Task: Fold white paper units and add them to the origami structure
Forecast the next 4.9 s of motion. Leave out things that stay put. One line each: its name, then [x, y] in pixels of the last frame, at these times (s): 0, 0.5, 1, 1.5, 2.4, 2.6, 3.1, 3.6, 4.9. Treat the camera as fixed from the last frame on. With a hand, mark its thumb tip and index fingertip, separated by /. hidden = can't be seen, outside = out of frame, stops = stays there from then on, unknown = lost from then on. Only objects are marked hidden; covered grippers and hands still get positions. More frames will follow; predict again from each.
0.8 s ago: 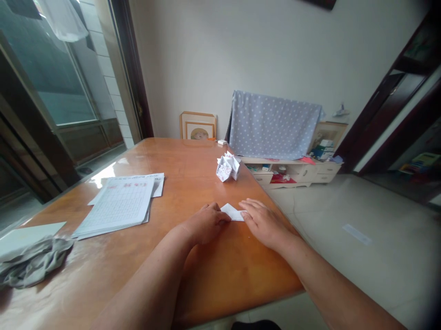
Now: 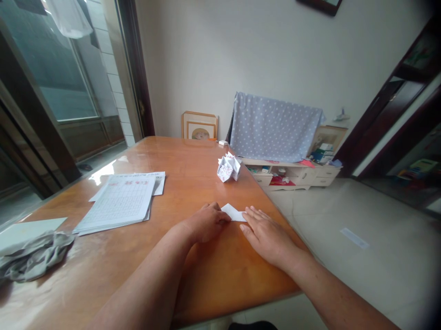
small folded white paper: [233, 214] [231, 212] [229, 212] [226, 211] [226, 213] [229, 214] [232, 213] [231, 212] [229, 188]
left hand: [228, 223]/[233, 226] [213, 221]/[222, 220] [204, 219]/[218, 217] [206, 219]/[217, 216] [210, 222]/[217, 216] [209, 221]/[217, 216] [214, 217]/[220, 219] [219, 217]/[222, 217] [224, 194]/[223, 204]
right hand: [245, 227]/[242, 214] [234, 231]/[231, 229] [225, 228]/[225, 226] [221, 227]/[220, 226] [226, 228]/[227, 226] [240, 226]/[241, 226] [259, 204]/[258, 213] [236, 202]/[238, 206] [250, 174]/[237, 186]

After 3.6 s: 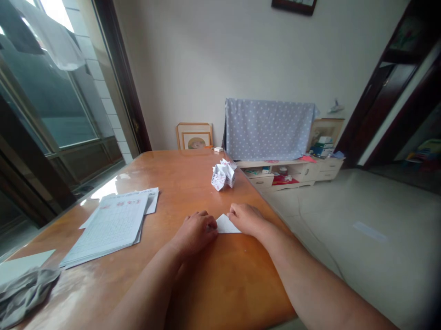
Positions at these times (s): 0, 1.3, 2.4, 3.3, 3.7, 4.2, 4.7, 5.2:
small folded white paper: [226, 225] [220, 201] [216, 209] [215, 208] [217, 207] [215, 206] [215, 202] [207, 200]
left hand: [213, 232]/[216, 231] [214, 208]/[215, 218] [212, 209]/[213, 208] [212, 210]/[212, 211] [211, 211]/[213, 209] [213, 211]/[211, 213] [213, 208]/[210, 214] [210, 204]/[212, 207]
right hand: [230, 213]/[233, 217] [240, 183]/[229, 197] [221, 207]/[221, 213] [222, 206]/[216, 210] [222, 206]/[217, 208] [221, 211]/[216, 212] [221, 212]/[214, 207] [224, 203]/[218, 204]

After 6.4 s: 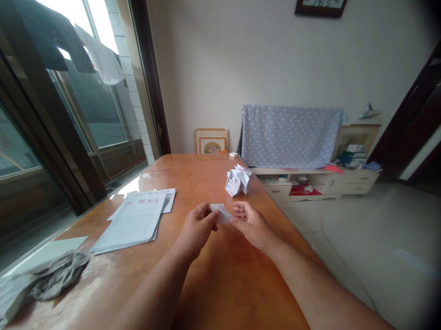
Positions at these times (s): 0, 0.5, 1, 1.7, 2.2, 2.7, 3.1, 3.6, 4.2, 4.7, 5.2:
small folded white paper: [221, 214] [229, 224] [228, 226] [233, 225] [223, 211] [227, 204] [222, 206] [226, 219] [233, 226] [234, 231] [235, 234]
left hand: [223, 213]/[218, 217] [230, 217]/[228, 224] [227, 218]/[225, 224] [231, 217]/[231, 225] [219, 208]/[215, 218] [223, 208]/[222, 218] [220, 211]/[220, 209] [220, 218]/[222, 220] [234, 227]/[226, 220] [231, 222]/[227, 226] [232, 226]/[230, 231]
right hand: [231, 218]/[233, 206] [233, 217]/[231, 220] [232, 220]/[228, 221] [233, 217]/[233, 214] [232, 213]/[232, 223] [239, 209]/[234, 198] [238, 215]/[229, 202] [240, 208]/[234, 198] [239, 216]/[235, 216] [236, 217]/[236, 217] [235, 223]/[237, 220]

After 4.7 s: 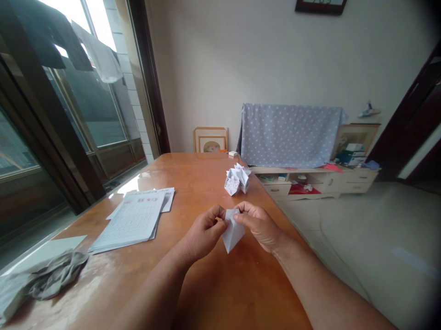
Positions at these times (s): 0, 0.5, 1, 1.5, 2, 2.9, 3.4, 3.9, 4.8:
small folded white paper: [232, 230] [234, 233] [233, 232] [233, 232] [233, 229] [223, 219] [227, 220] [228, 224] [228, 218]
right hand: [235, 216]/[235, 216] [234, 222]/[236, 219] [231, 221]/[235, 220] [232, 221]/[233, 221] [235, 218]/[236, 220] [234, 218]/[233, 220] [234, 211]/[233, 214] [236, 209]/[235, 211] [239, 208]/[239, 209]

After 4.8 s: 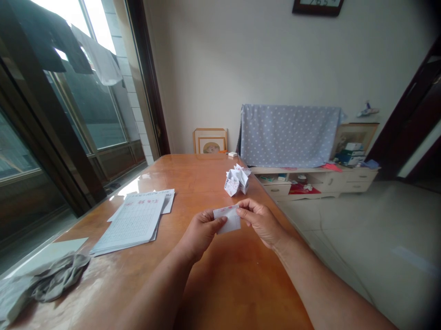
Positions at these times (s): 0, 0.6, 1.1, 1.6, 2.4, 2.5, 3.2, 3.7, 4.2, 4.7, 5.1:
small folded white paper: [228, 219] [232, 226] [230, 230] [232, 231] [227, 232] stops
left hand: [231, 219]/[231, 221] [224, 236]/[236, 226] [213, 226]/[219, 226] [222, 233]/[226, 237] [211, 230]/[214, 229] [213, 231]/[214, 232] [214, 232]/[213, 231] [213, 232]/[220, 230] [216, 231]/[224, 228] stops
right hand: [239, 209]/[239, 210] [240, 219]/[244, 226] [244, 226]/[245, 230] [245, 226]/[247, 228] [234, 233]/[230, 229] [235, 233]/[230, 229] [233, 233]/[223, 229] [233, 232]/[225, 228] [231, 232]/[224, 228] [231, 233]/[227, 224] [230, 239]/[226, 223]

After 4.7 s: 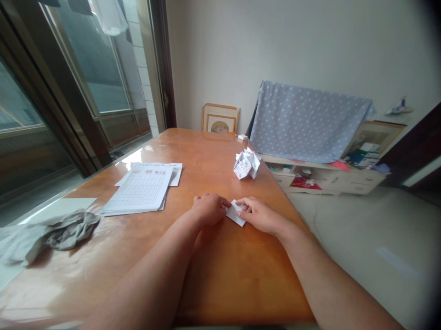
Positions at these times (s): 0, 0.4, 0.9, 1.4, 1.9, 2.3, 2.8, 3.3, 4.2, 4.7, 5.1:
small folded white paper: [236, 213] [235, 213] [236, 213] [238, 213] [240, 213] [240, 213] [237, 213] [237, 202] [242, 198] [238, 203] [237, 212]
left hand: [222, 210]/[231, 208] [223, 210]/[232, 207] [223, 209]/[231, 207] [228, 211]/[238, 208] [232, 213]/[244, 213] [231, 212]/[244, 213] [224, 209]/[224, 207] [235, 199]/[230, 201] [243, 190]/[239, 199] [240, 194]/[235, 196] [236, 201]/[233, 193]
right hand: [239, 213]/[234, 205] [237, 218]/[234, 203] [238, 222]/[233, 204] [240, 222]/[234, 208] [250, 203]/[248, 199] [249, 203]/[248, 198] [245, 210]/[248, 211] [247, 198]/[248, 197] [249, 195]/[242, 195] [249, 195]/[248, 201] [245, 202]/[243, 198]

